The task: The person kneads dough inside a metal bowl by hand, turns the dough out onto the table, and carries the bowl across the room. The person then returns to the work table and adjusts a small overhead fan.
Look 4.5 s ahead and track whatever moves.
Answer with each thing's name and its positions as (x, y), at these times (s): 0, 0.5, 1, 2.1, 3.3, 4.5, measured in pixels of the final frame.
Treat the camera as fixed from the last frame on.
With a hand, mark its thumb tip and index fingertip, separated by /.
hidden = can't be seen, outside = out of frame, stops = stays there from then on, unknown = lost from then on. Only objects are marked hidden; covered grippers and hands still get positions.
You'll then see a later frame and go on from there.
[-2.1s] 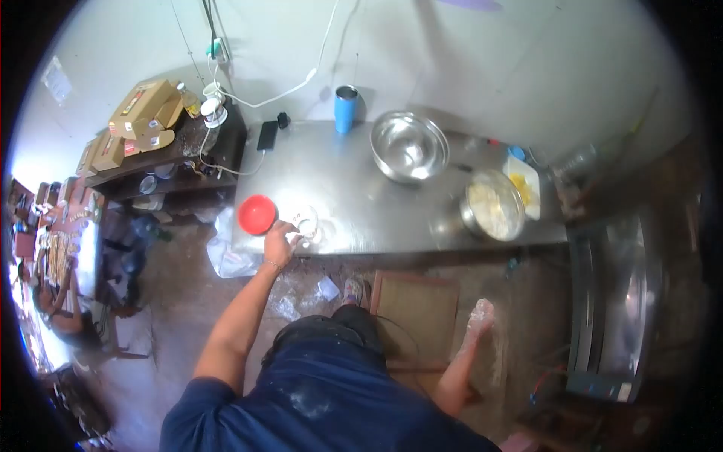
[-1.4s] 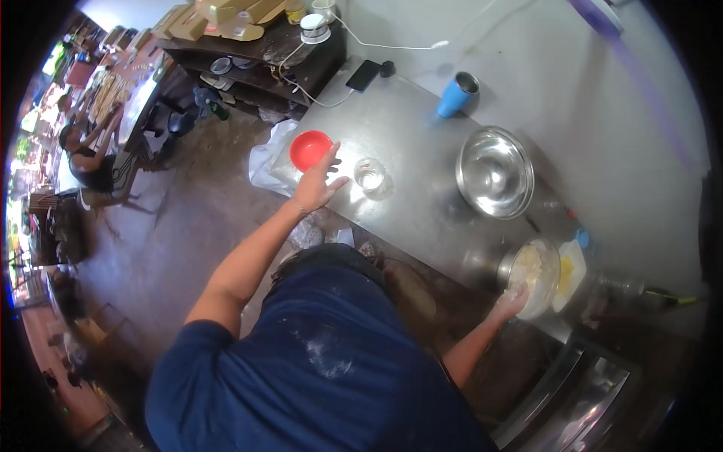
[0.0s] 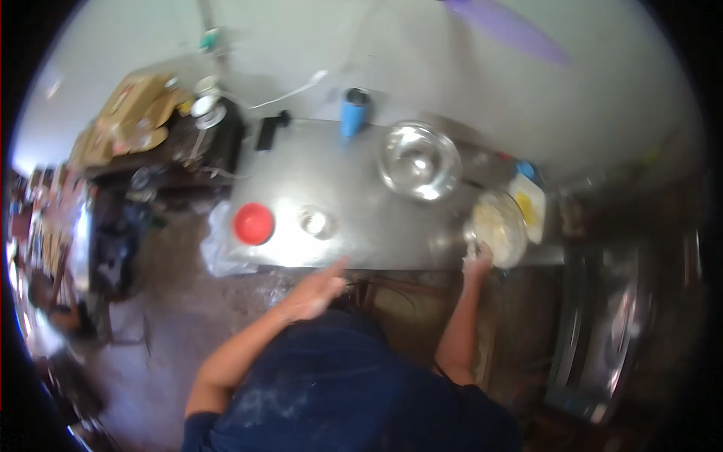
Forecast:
metal mixing bowl with dough: (497, 229) (495, 230) (444, 248) (390, 243) (358, 220) (358, 220)
pale yellow dough: (491, 229) (488, 231) (440, 245) (379, 244) (359, 216) (368, 211)
clear plastic cup: (316, 223) (316, 223) (316, 223) (316, 223) (321, 226) (343, 228)
left hand: (341, 280)/(341, 263) (280, 279)/(280, 270) (258, 294)/(259, 284) (306, 241)/(305, 230) (324, 245)/(312, 231) (348, 246)/(346, 219)
right hand: (471, 246)/(483, 242) (467, 240)/(471, 239) (399, 245)/(407, 246) (372, 265)/(387, 225) (348, 219)/(343, 218) (349, 222)/(345, 216)

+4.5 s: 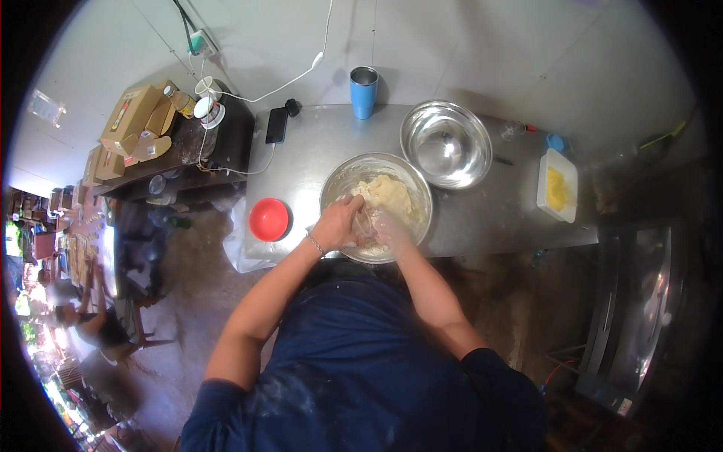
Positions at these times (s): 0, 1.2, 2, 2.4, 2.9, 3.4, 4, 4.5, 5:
pale yellow dough: (383, 199) (365, 232) (365, 232) (365, 232) (377, 200) (365, 216) (362, 214) stops
clear plastic cup: (359, 219) (354, 181) (383, 184) (347, 193) (363, 224) (324, 213) (293, 172) stops
left hand: (364, 239)/(360, 210) (349, 202)/(348, 165) (378, 204)/(382, 168) (341, 212)/(343, 177) (356, 247)/(365, 215) (326, 234)/(318, 206) (301, 183)/(284, 164) (300, 202)/(282, 177) (325, 218)/(320, 200)
right hand: (366, 211)/(362, 205) (362, 173)/(359, 177) (383, 179)/(379, 182) (351, 175)/(344, 177) (371, 220)/(368, 218) (362, 213)/(362, 220) (373, 222)/(377, 221) (383, 231)/(386, 216) (371, 197)/(382, 175)

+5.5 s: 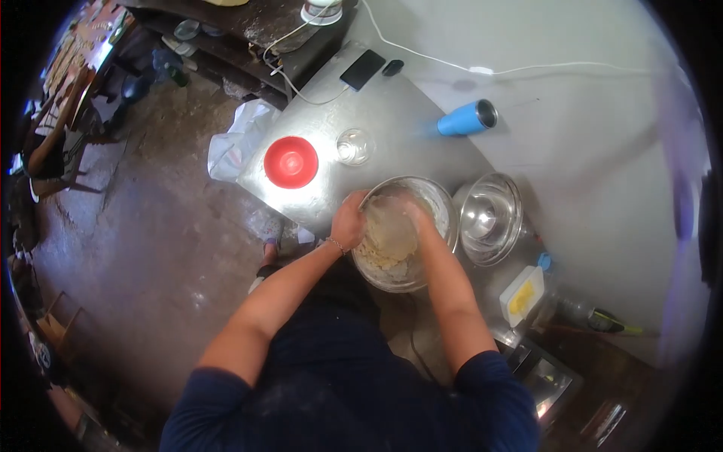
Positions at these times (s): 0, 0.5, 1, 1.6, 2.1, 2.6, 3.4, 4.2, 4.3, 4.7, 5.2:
pale yellow dough: (389, 234) (395, 241) (392, 239) (412, 241) (413, 240) (398, 238) (388, 250) (414, 235) (414, 236) (391, 234) (387, 235)
left hand: (359, 212)/(368, 191) (362, 211)/(373, 192) (367, 209)/(375, 193) (372, 210)/(381, 193) (369, 210)/(379, 194) (360, 223)/(370, 205) (361, 220)/(371, 202) (368, 217)/(376, 198) stops
right hand: (376, 203)/(382, 193) (401, 265)/(411, 253) (397, 241)/(404, 232) (374, 236)/(382, 216) (383, 227)/(387, 206) (424, 249)/(434, 239) (396, 254)/(395, 235) (372, 227)/(378, 213) (372, 224)/(377, 214) (403, 229)/(408, 214) (394, 200)/(389, 206)

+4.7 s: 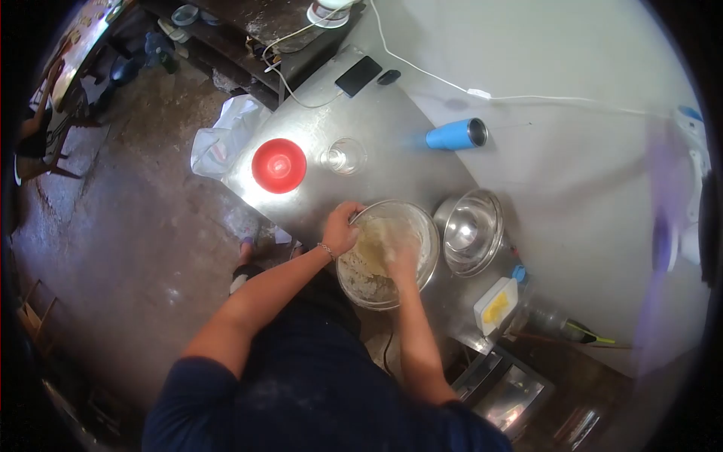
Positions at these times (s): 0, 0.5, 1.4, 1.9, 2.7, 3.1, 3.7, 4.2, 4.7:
pale yellow dough: (378, 246) (372, 248) (391, 258) (396, 247) (370, 250) (379, 255) (386, 263) (392, 256) (376, 260)
left hand: (360, 223)/(362, 210) (357, 223)/(363, 209) (361, 227)/(368, 213) (363, 224)/(368, 211) (356, 221)/(364, 208) (363, 231)/(367, 219) stops
right hand: (388, 240)/(394, 226) (380, 211)/(373, 215) (342, 261)/(347, 241) (352, 247)/(354, 232) (373, 210)/(369, 207) (360, 285)/(358, 275) (357, 258)/(364, 240) (364, 261)/(365, 246) (409, 234)/(400, 231)

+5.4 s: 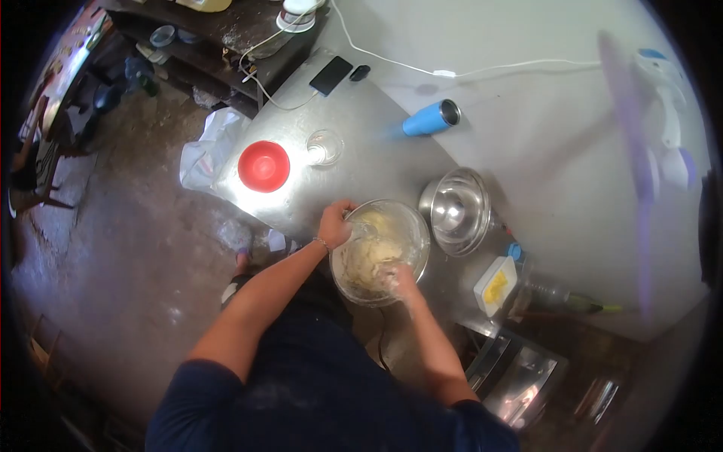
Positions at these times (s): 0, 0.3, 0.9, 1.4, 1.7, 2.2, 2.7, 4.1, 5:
metal mixing bowl with dough: (380, 252) (379, 253) (377, 257) (379, 259) (377, 258) (382, 261) (379, 256) (384, 238) (383, 233)
pale yellow dough: (373, 258) (366, 256) (379, 248) (382, 252) (366, 249) (368, 250) (372, 255) (385, 242) (377, 229)
left hand: (350, 218)/(355, 209) (348, 219)/(354, 210) (343, 223)/(354, 211) (341, 231)/(348, 217) (338, 232)/(344, 220) (342, 243)/(355, 216) (337, 237)/(352, 212) (343, 199)/(342, 172) (338, 236)/(345, 197)
right hand: (379, 276)/(377, 266) (368, 245)/(383, 233) (336, 235)/(343, 222) (344, 243)/(341, 226) (366, 252)/(379, 240) (409, 239)/(407, 233) (386, 218)/(381, 215) (369, 219)/(373, 199) (345, 209)/(350, 190)

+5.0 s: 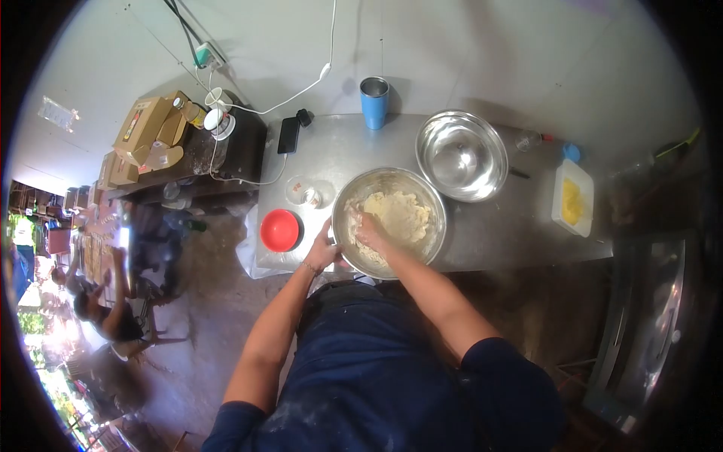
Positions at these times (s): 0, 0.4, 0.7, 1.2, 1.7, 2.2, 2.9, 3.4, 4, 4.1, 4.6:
left hand: (343, 249)/(334, 215) (342, 247)/(335, 213) (343, 244)/(335, 211) (342, 243)/(335, 210) (325, 224)/(316, 209) (348, 252)/(335, 223) (343, 243)/(334, 213) (342, 244)/(334, 213) (344, 241)/(336, 211) (343, 242)/(335, 212) (327, 222)/(323, 210)
right hand: (352, 223)/(346, 207) (350, 233)/(345, 218) (359, 246)/(355, 235) (353, 225)/(351, 205) (355, 218)/(353, 192) (367, 252)/(363, 252) (353, 211)/(345, 201) (353, 238)/(342, 226) (354, 228)/(343, 218) (362, 202)/(357, 184) (357, 258)/(362, 258)

